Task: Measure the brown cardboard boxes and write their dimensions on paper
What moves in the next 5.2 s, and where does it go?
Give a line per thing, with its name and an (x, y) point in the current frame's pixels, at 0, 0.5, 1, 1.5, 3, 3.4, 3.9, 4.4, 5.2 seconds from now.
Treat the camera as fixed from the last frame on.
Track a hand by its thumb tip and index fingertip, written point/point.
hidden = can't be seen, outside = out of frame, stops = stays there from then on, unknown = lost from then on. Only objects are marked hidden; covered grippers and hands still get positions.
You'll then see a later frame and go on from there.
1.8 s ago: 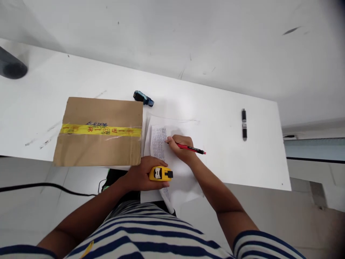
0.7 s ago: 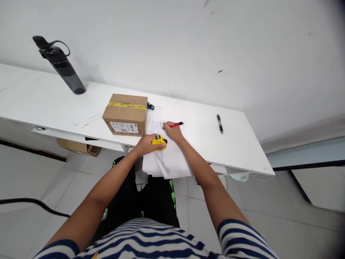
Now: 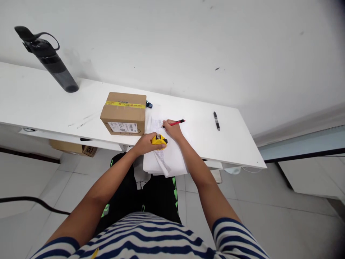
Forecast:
yellow tape measure: (159, 140) (159, 140) (159, 140) (158, 141) (104, 102) (99, 104) (102, 103) (107, 103) (114, 103)
red pen: (175, 123) (175, 123) (175, 123) (175, 124) (149, 139) stops
left hand: (166, 146)/(157, 144) (166, 146)/(157, 142) (166, 146)/(158, 142) (164, 146)/(156, 142) (108, 116)/(105, 110) (107, 115)/(105, 110) (106, 115)/(108, 110) (108, 115)/(105, 107) (109, 114)/(108, 107)
right hand: (164, 121)/(164, 128) (165, 121)/(165, 128) (164, 122)/(165, 128) (165, 121)/(164, 127) (100, 111)/(105, 104) (91, 111)/(101, 108) (102, 114)/(101, 106) (109, 115)/(106, 107) (113, 115)/(114, 107)

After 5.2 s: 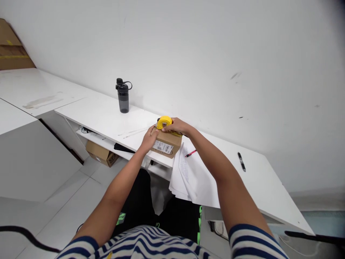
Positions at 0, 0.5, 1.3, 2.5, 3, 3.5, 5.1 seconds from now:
yellow tape measure: (164, 123) (166, 123) (195, 135) (160, 120) (172, 118) (167, 119) (166, 118)
left hand: (157, 130)/(155, 125) (156, 130)/(157, 123) (155, 128)/(157, 123) (157, 129)/(152, 121) (160, 129)/(150, 119) (158, 129)/(156, 124) (157, 128)/(154, 124)
right hand: (162, 131)/(162, 126) (164, 131)/(164, 126) (193, 142)/(190, 134) (156, 124)/(160, 124) (169, 118)/(178, 109) (164, 120)/(168, 114) (164, 119)/(170, 111)

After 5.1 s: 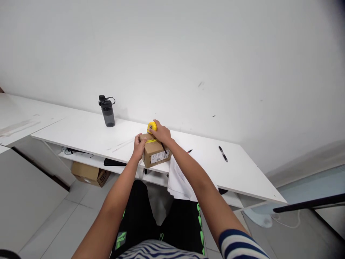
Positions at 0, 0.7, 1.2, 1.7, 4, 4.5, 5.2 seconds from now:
brown cardboard box with yellow tape: (156, 151) (139, 150) (138, 155) (140, 143) stops
yellow tape measure: (152, 127) (139, 129) (129, 135) (155, 135) (195, 147) (196, 147) (170, 151)
left hand: (145, 138)/(142, 135) (124, 138)/(126, 136) (129, 142)/(124, 135) (128, 143)/(127, 136) unknown
right hand: (150, 129)/(154, 121) (137, 131)/(141, 127) (129, 139)/(130, 129) (155, 141)/(155, 133) (194, 147)/(198, 148) (194, 147)/(198, 148) (171, 160)/(168, 154)

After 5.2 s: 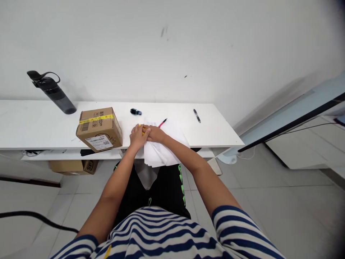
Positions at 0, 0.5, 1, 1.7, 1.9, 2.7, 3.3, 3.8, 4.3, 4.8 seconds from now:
yellow tape measure: (142, 129) (142, 131) (139, 130) (140, 130) (140, 130) (140, 129) (140, 129) (139, 129) (140, 128) (135, 126)
red pen: (162, 124) (157, 123) (167, 123) (165, 124) (165, 124) (166, 124) (166, 124) (166, 123) (162, 122) (154, 124)
left hand: (149, 130)/(145, 125) (147, 134)/(146, 130) (145, 134)/(138, 126) (144, 133)/(139, 126) (144, 133)/(139, 126) (144, 134)/(140, 127) (142, 137)/(141, 128) (141, 136)/(140, 128) (144, 134)/(139, 125) (141, 131)/(131, 123)
right hand: (145, 137)/(141, 132) (163, 124)/(161, 123) (161, 117)/(159, 125) (157, 123)/(161, 128) (158, 123)/(162, 128) (158, 124)/(163, 127) (159, 123)/(164, 127) (159, 123)/(163, 127) (165, 122)/(164, 115) (161, 128)/(161, 116)

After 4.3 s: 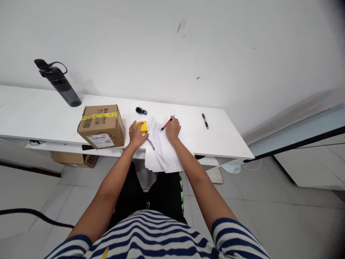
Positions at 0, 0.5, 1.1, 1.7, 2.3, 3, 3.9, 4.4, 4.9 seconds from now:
yellow tape measure: (143, 127) (138, 125) (127, 131) (80, 118) (129, 113) (116, 110) (86, 109) (104, 131) (105, 134)
red pen: (167, 124) (158, 127) stops
left hand: (146, 134)/(143, 124) (144, 131)/(135, 122) (103, 141)/(91, 120) (85, 127)/(78, 120) (85, 127)/(83, 119) (86, 127)/(83, 119) (94, 132)/(79, 124) (92, 129)/(91, 122) (94, 128)/(100, 125)
right hand: (170, 124)/(169, 116) (166, 130)/(167, 118) (122, 134)/(127, 125) (77, 124)/(81, 113) (128, 120)/(128, 111) (114, 119)/(115, 108) (84, 111)/(83, 98) (97, 137)/(99, 124) (101, 140)/(101, 126)

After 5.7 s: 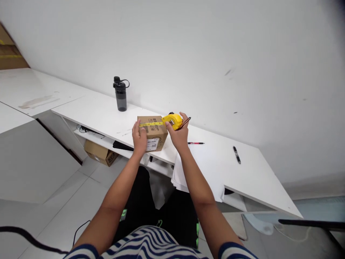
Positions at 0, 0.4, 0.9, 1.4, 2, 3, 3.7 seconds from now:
yellow tape measure: (174, 121) (158, 119) (143, 118) (150, 121) (176, 124) (141, 120) (178, 172)
left hand: (143, 127)/(139, 120) (131, 133)/(131, 128) (138, 128)/(134, 122) (137, 129)/(139, 123) (136, 128)/(140, 123) (136, 129)/(135, 121) (173, 174)/(175, 159)
right hand: (166, 122)/(177, 114) (154, 121)/(160, 114) (140, 122)/(142, 113) (149, 127)/(148, 117) (175, 131)/(174, 121) (142, 126)/(141, 116) (182, 182)/(177, 166)

